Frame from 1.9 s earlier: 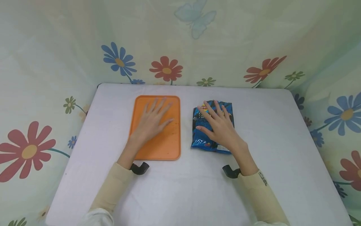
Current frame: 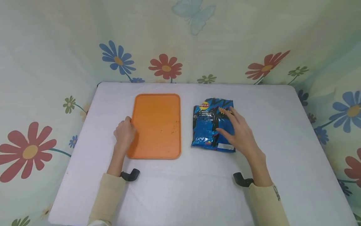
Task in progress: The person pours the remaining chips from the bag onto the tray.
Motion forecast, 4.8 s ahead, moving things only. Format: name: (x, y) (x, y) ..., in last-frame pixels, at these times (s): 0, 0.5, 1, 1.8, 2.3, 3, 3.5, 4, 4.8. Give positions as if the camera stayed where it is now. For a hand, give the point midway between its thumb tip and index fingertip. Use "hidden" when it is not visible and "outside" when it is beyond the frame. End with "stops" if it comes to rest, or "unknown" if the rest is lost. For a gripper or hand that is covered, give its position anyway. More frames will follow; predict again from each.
blue chip bag: (213, 126) (213, 126) (213, 126) (214, 125) (213, 126) (211, 124) (210, 124) (211, 121) (209, 111)
right hand: (229, 121) (244, 126) (244, 130) (236, 131) (231, 131) (228, 131) (226, 133) (227, 132) (226, 125)

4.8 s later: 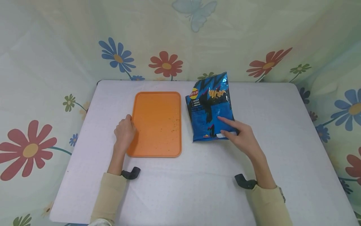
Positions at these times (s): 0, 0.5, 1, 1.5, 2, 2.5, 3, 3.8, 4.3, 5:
blue chip bag: (210, 109) (201, 105) (191, 104) (183, 108) (180, 110) (177, 111) (175, 111) (176, 114) (175, 111) (175, 111)
right hand: (227, 124) (220, 122) (213, 119) (208, 120) (204, 119) (201, 119) stops

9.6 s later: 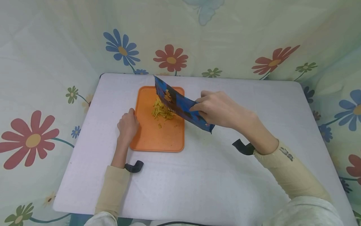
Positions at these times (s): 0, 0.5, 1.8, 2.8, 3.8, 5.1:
blue chip bag: (180, 105) (179, 104) (179, 105) (180, 104) (192, 106) (219, 103)
right hand: (202, 113) (202, 113) (203, 113) (203, 113) (213, 115) (238, 114)

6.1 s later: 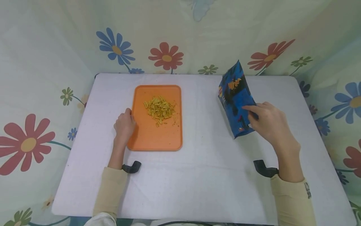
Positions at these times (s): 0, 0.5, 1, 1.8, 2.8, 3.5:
blue chip bag: (237, 100) (249, 101) (253, 105) (240, 104) (228, 107) (226, 116)
right hand: (255, 112) (267, 113) (270, 114) (249, 116) (224, 122) (217, 129)

